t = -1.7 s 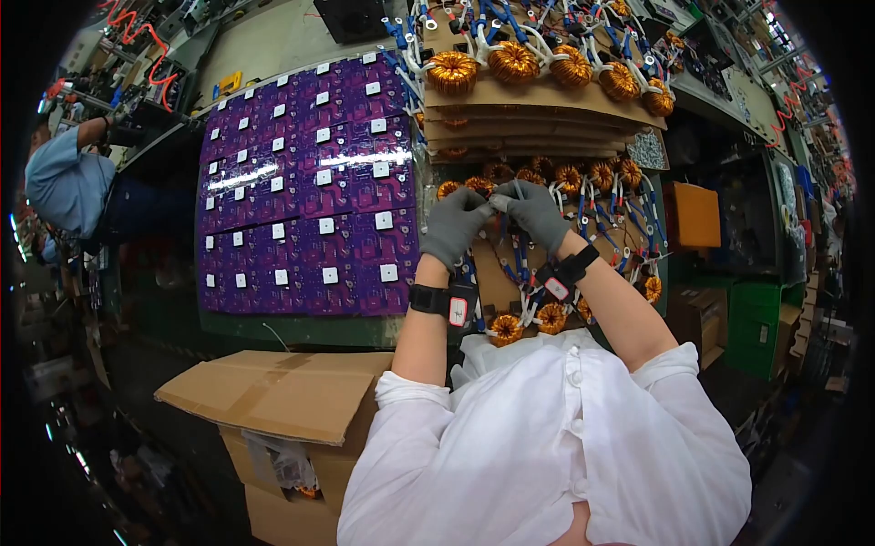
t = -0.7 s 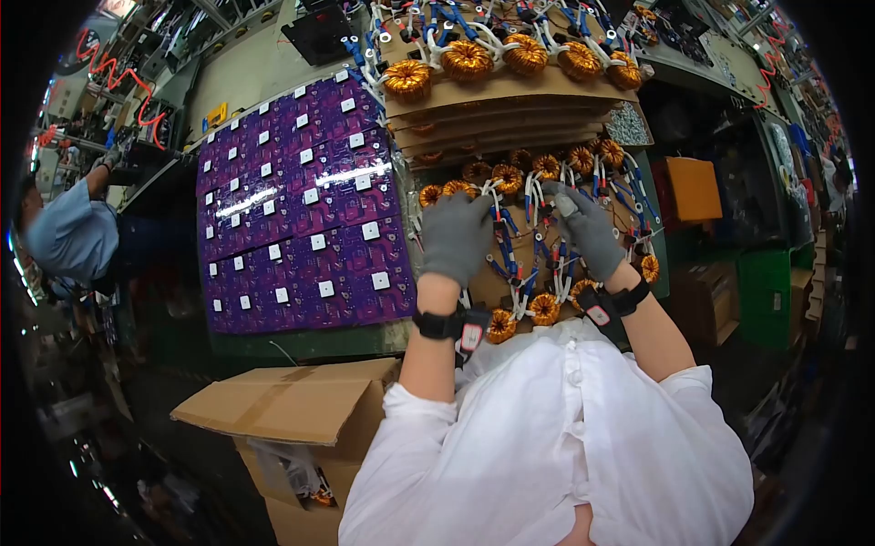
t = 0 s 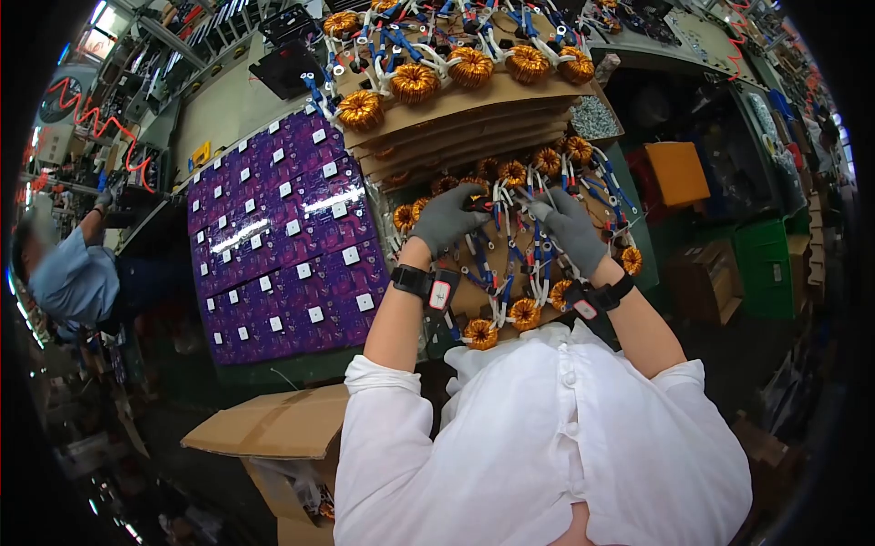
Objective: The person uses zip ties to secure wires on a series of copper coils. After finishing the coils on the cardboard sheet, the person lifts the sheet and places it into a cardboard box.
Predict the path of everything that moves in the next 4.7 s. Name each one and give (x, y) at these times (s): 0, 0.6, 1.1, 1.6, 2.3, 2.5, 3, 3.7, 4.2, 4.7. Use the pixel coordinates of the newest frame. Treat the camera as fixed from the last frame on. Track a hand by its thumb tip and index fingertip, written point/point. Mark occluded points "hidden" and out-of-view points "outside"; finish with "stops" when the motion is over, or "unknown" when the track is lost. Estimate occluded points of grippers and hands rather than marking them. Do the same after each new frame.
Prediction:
small bunch of white zip ties: (535, 199) (520, 177) (488, 173) (518, 181) (514, 197) (518, 194) (505, 189) stops
left hand: (486, 218)/(480, 197) (474, 215)/(481, 200) (482, 214)/(481, 198) (463, 216)/(477, 202) (489, 205)/(479, 193) (485, 202)/(473, 189) (481, 204)/(470, 190) (472, 202)/(468, 183) (473, 202)/(469, 187) (464, 199)/(462, 191)
right hand: (539, 203)/(533, 204) (503, 185)/(506, 190) (487, 172)/(492, 174) (502, 190)/(502, 193) (509, 205)/(523, 204) (504, 198)/(512, 200) (490, 194)/(505, 197) (481, 192)/(483, 196) (487, 193)/(492, 195) (480, 194)/(489, 195)

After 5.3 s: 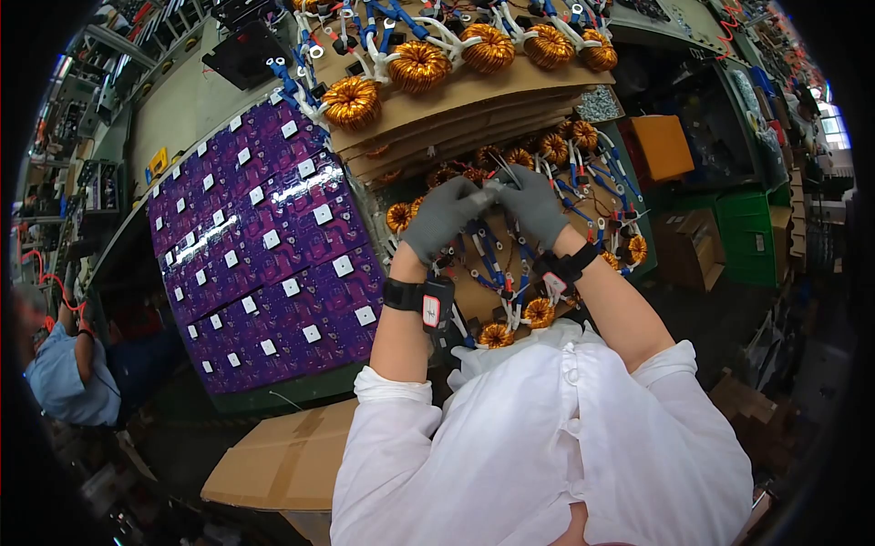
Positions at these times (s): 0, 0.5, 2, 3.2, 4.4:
small bunch of white zip ties: (510, 175) (521, 170) (600, 180) (589, 184) (585, 183)
left hand: (485, 203)/(481, 203) (480, 196)/(480, 194) (515, 237)/(527, 205) (534, 196)/(536, 178) (539, 194)/(528, 169)
right hand: (491, 184)/(498, 185) (501, 178)/(498, 182) (599, 182)/(587, 182) (578, 195)/(571, 194) (570, 190)/(567, 193)

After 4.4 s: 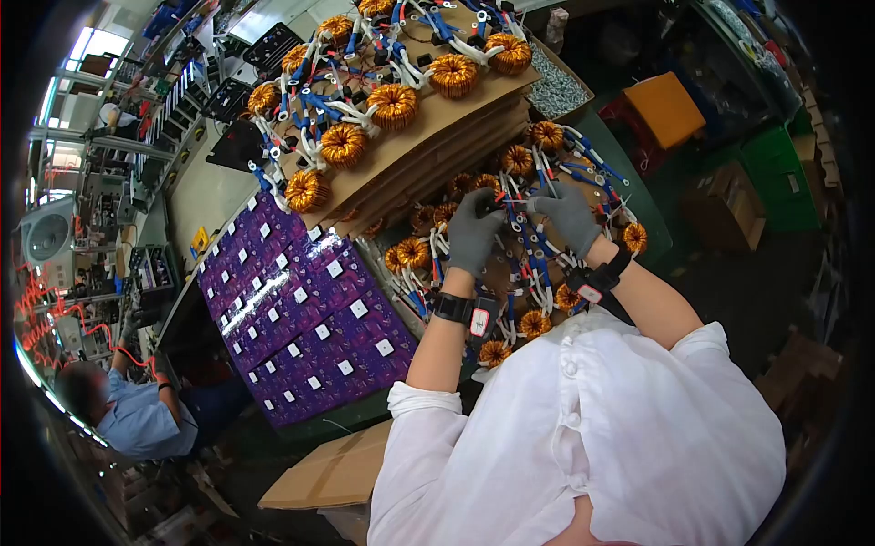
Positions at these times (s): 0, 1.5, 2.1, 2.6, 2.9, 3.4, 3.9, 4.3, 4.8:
small bunch of white zip ties: (545, 190) (544, 185) (528, 195) (524, 191) (529, 188) (534, 190) (532, 191) (532, 189) (574, 183)
left hand: (501, 214)/(488, 191) (499, 213)/(491, 193) (488, 211)/(489, 199) (499, 215)/(496, 219) (490, 207)/(494, 207) (498, 215)/(492, 211) (502, 216)/(493, 213) (515, 210)/(505, 192) (510, 250)/(508, 231)
right hand: (530, 202)/(531, 204) (529, 196)/(527, 201) (509, 205)/(514, 209) (501, 204)/(510, 203) (512, 201)/(506, 206) (514, 200)/(506, 200) (512, 202)/(510, 200) (513, 202)/(512, 201) (574, 189)/(558, 194)

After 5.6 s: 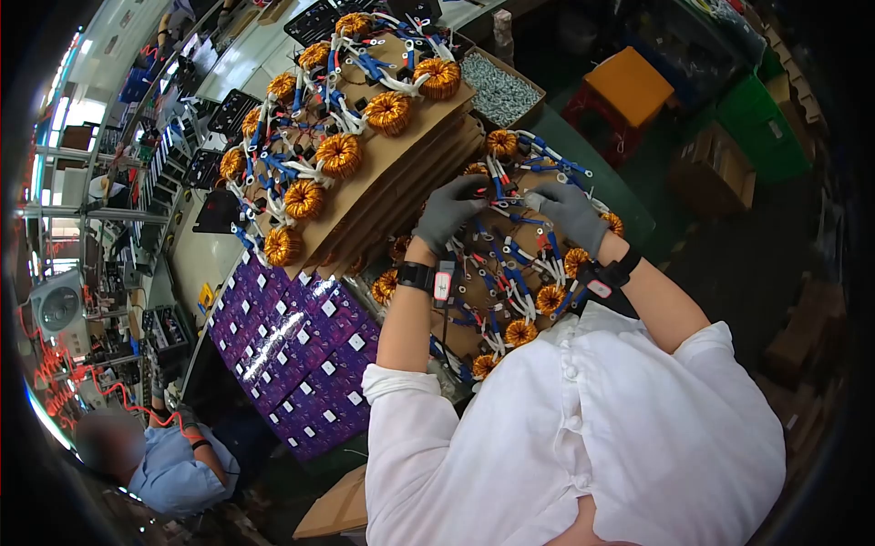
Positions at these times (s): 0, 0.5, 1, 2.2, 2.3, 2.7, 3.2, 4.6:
small bunch of white zip ties: (537, 195) (503, 192) (515, 190) (500, 177) (500, 176) (494, 176) (498, 173) (501, 169)
left hand: (486, 204)/(484, 176) (483, 204)/(482, 178) (492, 195)/(481, 177) (488, 188)/(472, 174) (484, 191)/(476, 174) (474, 195)/(470, 190) (477, 192)/(481, 187) (479, 188)/(481, 186)
right hand: (529, 199)/(528, 198) (491, 197)/(494, 194) (514, 191)/(518, 194) (488, 182)/(494, 178) (486, 179)/(494, 177) (482, 180)/(494, 174) (491, 172)/(488, 175) (497, 171)/(495, 169)

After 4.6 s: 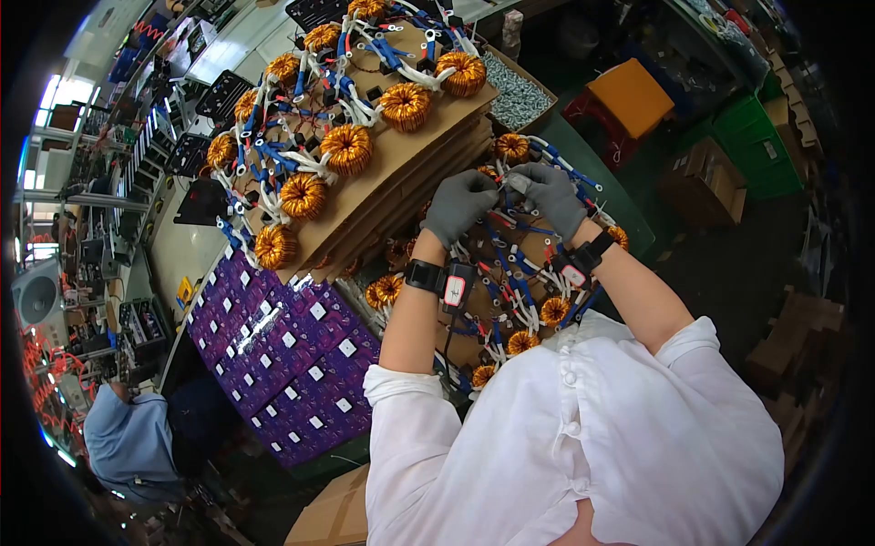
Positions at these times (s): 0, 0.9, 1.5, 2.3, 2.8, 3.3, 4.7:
small bunch of white zip ties: (515, 176) (512, 119) (535, 129) (596, 165) (578, 181) (571, 174) (556, 166)
left hand: (492, 195)/(493, 192) (507, 227)/(514, 206) (505, 202)/(492, 174) (524, 207)/(539, 194) (545, 193)/(546, 174) (539, 179)/(528, 158) (543, 173)/(538, 154)
right hand: (513, 178)/(508, 175) (501, 121)/(508, 114) (534, 137)/(533, 131) (600, 184)/(590, 184) (576, 188)/(573, 188) (567, 181)/(567, 186) (548, 165)/(553, 166)

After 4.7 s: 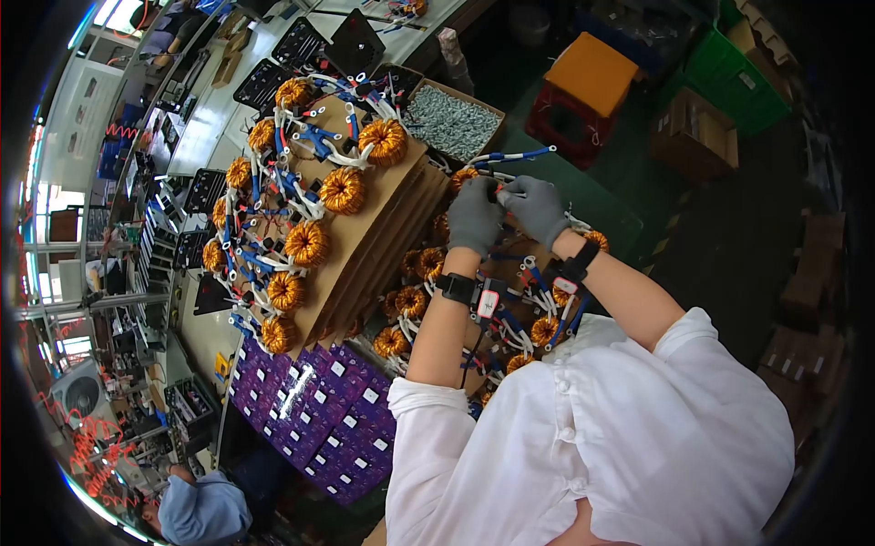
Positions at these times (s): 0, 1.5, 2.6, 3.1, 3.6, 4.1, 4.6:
cardboard sheet with copper coils: (492, 291) (492, 291) (492, 291) (485, 293) (487, 295) (501, 314) (283, 246)
small bunch of white zip ties: (511, 192) (510, 186) (571, 152) (592, 227) (589, 242) (654, 242) (421, 109)
left hand: (500, 202)/(492, 184) (498, 196)/(495, 198) (350, 336)/(347, 330) (387, 344)/(393, 346) (376, 333)/(380, 320) (363, 353)/(364, 342) (147, 291)/(158, 284)
right hand: (502, 195)/(509, 193) (509, 185)/(503, 184) (570, 154)/(564, 134) (591, 230)/(589, 222) (592, 244)/(578, 243) (663, 245)/(636, 251) (430, 111)/(408, 137)

